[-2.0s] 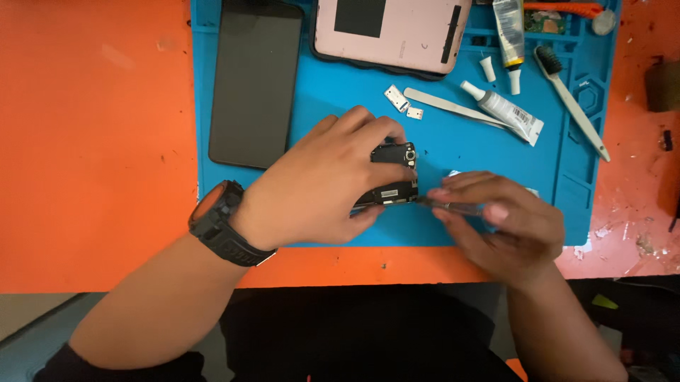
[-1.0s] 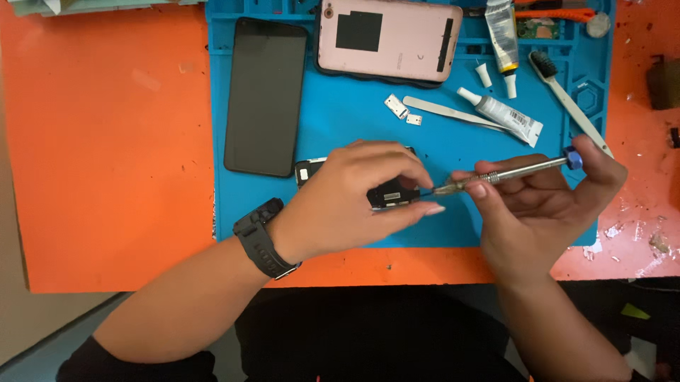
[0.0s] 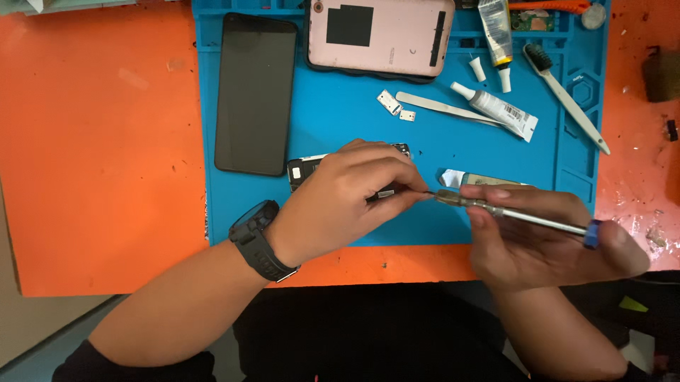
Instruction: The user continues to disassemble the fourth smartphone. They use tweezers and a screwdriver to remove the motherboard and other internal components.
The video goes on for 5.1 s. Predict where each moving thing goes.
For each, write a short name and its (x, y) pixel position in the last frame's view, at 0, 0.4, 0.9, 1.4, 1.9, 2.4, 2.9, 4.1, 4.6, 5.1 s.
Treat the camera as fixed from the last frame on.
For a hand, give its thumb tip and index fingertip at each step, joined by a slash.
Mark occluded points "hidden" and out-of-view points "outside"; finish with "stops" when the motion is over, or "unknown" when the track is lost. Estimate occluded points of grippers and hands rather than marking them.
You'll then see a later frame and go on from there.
silver screwdriver with blue cap: (512, 213) (504, 212) (500, 221) (457, 203) (422, 200) (407, 198) (399, 206) (393, 206) (453, 148) (477, 135)
left hand: (428, 201)/(420, 196) (424, 196)/(420, 193) (424, 199)/(414, 195) (381, 170)/(399, 142) (382, 177)/(386, 147) (379, 175)/(385, 150) (379, 175)/(383, 152) (379, 175)/(385, 152) (389, 173)/(386, 149) (418, 178)/(415, 163)
right hand: (467, 208)/(603, 231) (461, 209)/(593, 229) (463, 203)/(579, 250) (423, 203)/(518, 197) (392, 204)/(462, 189) (393, 209)/(440, 184) (408, 217)/(413, 205) (379, 212)/(398, 208) (434, 151)/(506, 114) (466, 145)/(548, 89)

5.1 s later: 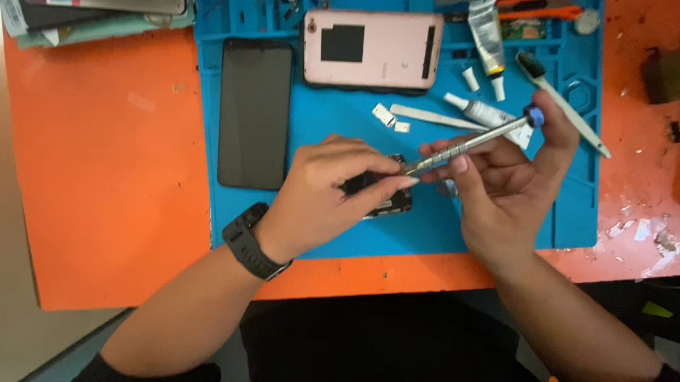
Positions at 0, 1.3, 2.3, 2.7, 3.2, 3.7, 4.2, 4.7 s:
silver screwdriver with blue cap: (467, 145) (516, 189) (503, 213) (435, 205) (420, 213) (471, 201) (471, 210) (479, 208)
left hand: (410, 188)/(406, 174) (405, 191)/(410, 180) (385, 249)/(401, 181) (381, 229)/(391, 189) (382, 227)/(393, 187) (402, 219)/(393, 199) (403, 207)/(401, 208) (405, 202)/(406, 206)
right hand: (458, 155)/(533, 100) (502, 190)/(623, 189) (489, 206)/(596, 206) (426, 213)/(479, 194) (415, 224)/(446, 206) (470, 202)/(530, 198) (463, 214)/(532, 217) (471, 209)/(547, 211)

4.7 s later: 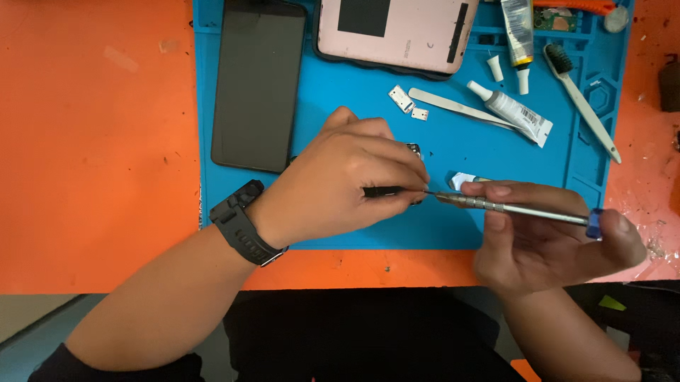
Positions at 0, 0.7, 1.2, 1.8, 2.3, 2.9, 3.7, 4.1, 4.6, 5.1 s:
silver screwdriver with blue cap: (512, 209) (501, 209) (458, 209) (441, 204) (440, 213) (440, 213) (423, 224) (417, 225) (504, 155) (520, 127)
left hand: (425, 196)/(425, 200) (425, 206)/(431, 197) (393, 214)/(392, 181) (391, 215)/(391, 183) (398, 209)/(387, 189) (397, 210)/(393, 183) (403, 210)/(394, 186) (408, 206)/(396, 190) (427, 193)/(429, 175) (424, 175)/(434, 165)
right hand: (494, 208)/(607, 220) (471, 208)/(577, 220) (436, 211)/(516, 210) (436, 211)/(494, 198) (419, 216)/(471, 220) (442, 232)/(465, 218) (410, 225)/(443, 240) (401, 232)/(430, 230) (454, 166)/(570, 119) (494, 143)/(619, 74)

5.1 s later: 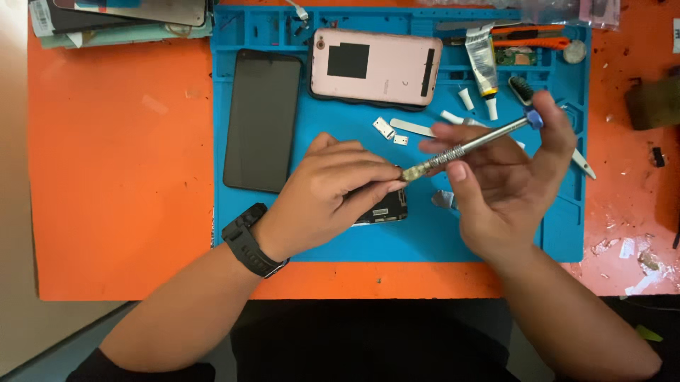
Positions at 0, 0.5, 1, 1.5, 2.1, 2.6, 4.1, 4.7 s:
silver screwdriver with blue cap: (470, 146) (462, 143) (478, 156) (497, 206) (529, 185) (523, 203) (450, 180) (437, 178)
left hand: (397, 190)/(406, 181) (409, 196)/(397, 182) (397, 181)/(404, 168) (396, 182)/(408, 187) (393, 174)/(351, 156) (406, 203)/(356, 189) (391, 237)/(375, 201) (388, 238)/(381, 200)
right hand: (454, 161)/(534, 102) (450, 154)/(521, 95) (454, 164)/(541, 129) (467, 201)/(576, 215) (506, 182)/(628, 186) (502, 198)/(642, 207) (436, 190)/(486, 164) (427, 192)/(468, 163)

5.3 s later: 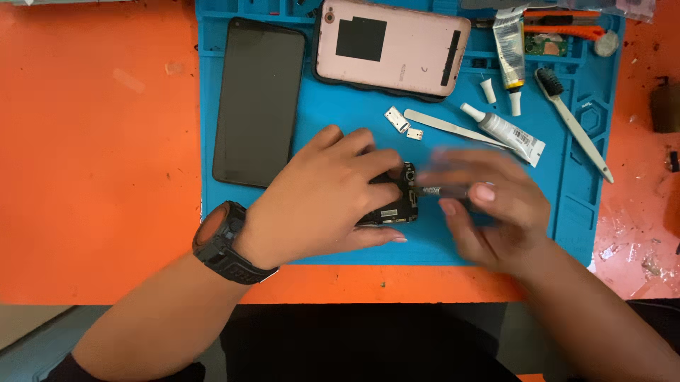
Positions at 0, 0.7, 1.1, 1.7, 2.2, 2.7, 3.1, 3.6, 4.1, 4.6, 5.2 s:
opened smartphone with exposed battery: (360, 196) (361, 196) (360, 196) (360, 197) (362, 197) (362, 194) (360, 198) (393, 242) (417, 254) (418, 248) (405, 251)
silver screwdriver with blue cap: (446, 191) (450, 191) (438, 197) (449, 195) (447, 198) (549, 131) (489, 124) (440, 158) stops
left hand: (399, 243)/(385, 202) (402, 240)/(385, 199) (400, 243)/(388, 202) (401, 241)/(387, 198) (408, 242)/(380, 203) (402, 234)/(394, 185) (405, 225)/(404, 160) (447, 259)/(442, 180) (418, 301)/(421, 214) (401, 302)/(419, 217) (384, 320)/(393, 232)
right hand: (447, 202)/(472, 188) (438, 206)/(477, 185) (418, 204)/(456, 204) (454, 202)/(481, 194) (449, 204)/(469, 201) (511, 137)/(623, 97) (479, 147)/(476, 121) (451, 241)/(437, 253) (508, 241)/(470, 276) (503, 240)/(470, 269) (487, 214)/(454, 254)

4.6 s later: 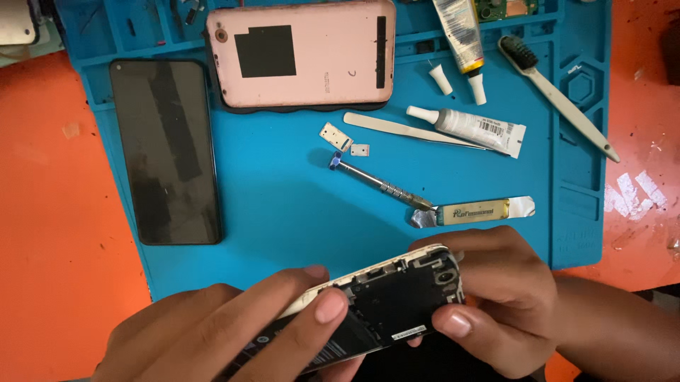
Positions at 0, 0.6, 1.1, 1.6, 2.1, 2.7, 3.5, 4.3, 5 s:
opened smartphone with exposed battery: (345, 318) (342, 311) (355, 254) (365, 231) (367, 233) (371, 236) (368, 238) (363, 234) (362, 230)
left hand: (350, 366)/(342, 279) (347, 373)/(328, 286) (363, 288)/(349, 188) (329, 228)/(358, 200) (365, 263)/(358, 192) (366, 276)/(356, 208) (361, 271)/(354, 209) (353, 261)/(351, 195) (354, 258)/(349, 195)
right hand: (438, 309)/(415, 332) (419, 271)/(397, 312) (438, 219)/(413, 252) (410, 207)/(397, 187) (411, 217)/(401, 190) (448, 201)/(416, 194) (431, 208)/(409, 192) (420, 200)/(398, 181) (419, 198)/(400, 179)

